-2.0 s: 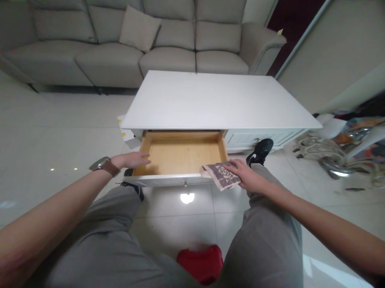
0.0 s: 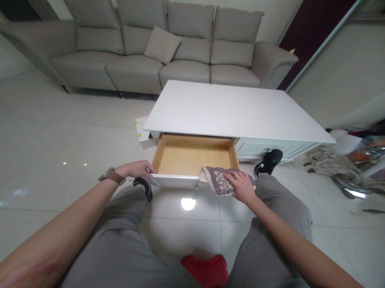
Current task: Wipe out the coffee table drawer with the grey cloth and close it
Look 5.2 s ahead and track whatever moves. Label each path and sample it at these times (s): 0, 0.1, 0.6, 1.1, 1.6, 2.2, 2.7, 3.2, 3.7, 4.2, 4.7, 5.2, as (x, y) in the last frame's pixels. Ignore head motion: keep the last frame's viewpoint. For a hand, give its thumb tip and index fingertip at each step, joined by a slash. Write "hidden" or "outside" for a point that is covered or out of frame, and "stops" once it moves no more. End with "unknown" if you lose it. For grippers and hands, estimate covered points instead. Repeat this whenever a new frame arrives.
grey patterned cloth: (221, 181) (223, 180) (225, 177) (224, 176) (225, 177) (225, 176) (225, 176) (224, 176) (224, 177) (188, 176) (157, 174) (191, 175)
left hand: (154, 179)/(154, 178) (153, 179)/(151, 179) (153, 177)/(150, 179) (154, 177)/(150, 179) (154, 177)/(151, 178) (153, 177)/(151, 179) (153, 176)/(149, 179) (153, 177)/(151, 178) (153, 177)/(151, 178) (140, 177)/(152, 166) (136, 173)/(148, 167) (149, 171)/(158, 161)
right hand: (231, 187)/(222, 173) (231, 186)/(223, 173) (226, 182)/(222, 170) (226, 181)/(222, 169) (227, 181)/(222, 169) (226, 181)/(222, 169) (226, 181)/(222, 169) (225, 180)/(222, 170) (225, 181)/(222, 170) (188, 183)/(181, 172) (148, 183)/(145, 174) (192, 185)/(183, 181)

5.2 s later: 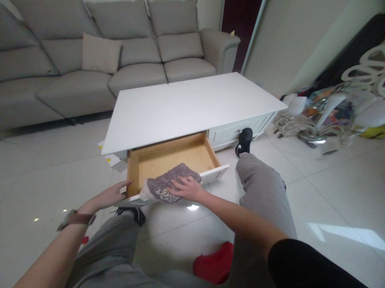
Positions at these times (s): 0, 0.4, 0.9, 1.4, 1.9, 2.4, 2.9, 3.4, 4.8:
grey patterned cloth: (170, 184) (208, 166) (207, 162) (157, 177) (171, 172) (206, 161) (225, 150) (224, 168) (200, 163)
wooden drawer with white front: (173, 166) (173, 166) (169, 163) (172, 160) (171, 160) (171, 161) (171, 162) (173, 161) (162, 164)
left hand: (123, 197)/(132, 182) (140, 194)/(143, 189) (140, 185)/(142, 184) (137, 186)/(142, 182) (142, 184)/(143, 181) (143, 188)/(143, 182) (143, 184)/(143, 184) (142, 183)/(142, 184) (149, 175)/(151, 172)
right hand: (174, 193)/(163, 193) (216, 173)/(208, 163) (208, 169)/(204, 159) (154, 181)/(150, 174) (177, 183)/(165, 173) (209, 168)/(203, 157) (223, 164)/(224, 157) (221, 168)/(221, 165) (205, 159)/(200, 160)

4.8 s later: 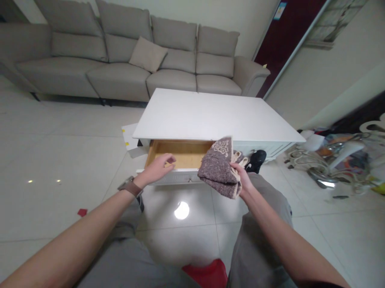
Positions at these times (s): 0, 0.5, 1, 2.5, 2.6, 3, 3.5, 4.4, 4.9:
grey patterned cloth: (220, 168) (200, 178) (201, 175) (199, 179) (198, 179) (196, 182) (196, 171) (190, 181) (226, 150)
left hand: (175, 165)/(175, 163) (193, 169)/(198, 163) (198, 194)/(209, 184) (188, 170)/(193, 175) (186, 171)/(193, 175) (188, 175)/(201, 160) (208, 195)/(214, 179) (199, 183)/(206, 158) (177, 169)/(184, 166)
right hand: (226, 165)/(220, 165) (203, 175)/(197, 169) (206, 166)/(199, 165) stops

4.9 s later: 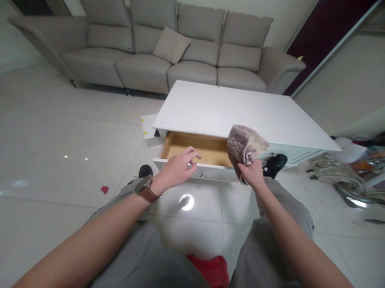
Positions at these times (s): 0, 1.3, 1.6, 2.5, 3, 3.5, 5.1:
grey patterned cloth: (245, 150) (204, 169) (201, 168) (200, 166) (189, 167) (180, 166) (156, 176)
wooden drawer with white front: (202, 156) (199, 160) (202, 159) (208, 157) (210, 160) (208, 159) (206, 159)
left hand: (195, 163)/(202, 161) (210, 171)/(207, 160) (206, 173)/(207, 162) (215, 175)/(216, 162) (202, 178)/(202, 162) (185, 173)/(190, 158) (162, 174)/(159, 174)
right hand: (237, 165)/(236, 159) (229, 193)/(221, 188) unknown

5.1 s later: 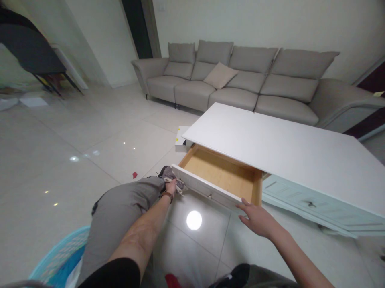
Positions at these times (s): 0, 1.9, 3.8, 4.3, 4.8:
grey patterned cloth: (172, 178) (186, 179) (182, 181) (222, 209) (226, 208)
left hand: (177, 178)/(175, 177) (193, 170)/(185, 172) (190, 182)/(183, 174) (221, 213)/(219, 205) unknown
right hand: (241, 216)/(236, 206) (247, 207)/(244, 199) stops

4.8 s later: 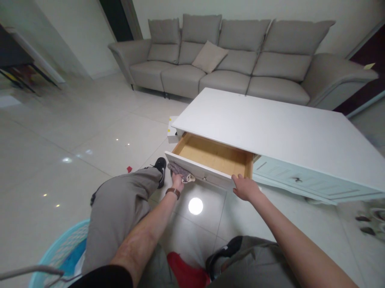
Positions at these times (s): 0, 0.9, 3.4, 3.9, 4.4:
right hand: (235, 188)/(234, 180) (237, 186)/(234, 180) (235, 178)/(233, 177) (233, 175)/(234, 180) (230, 174)/(234, 180)

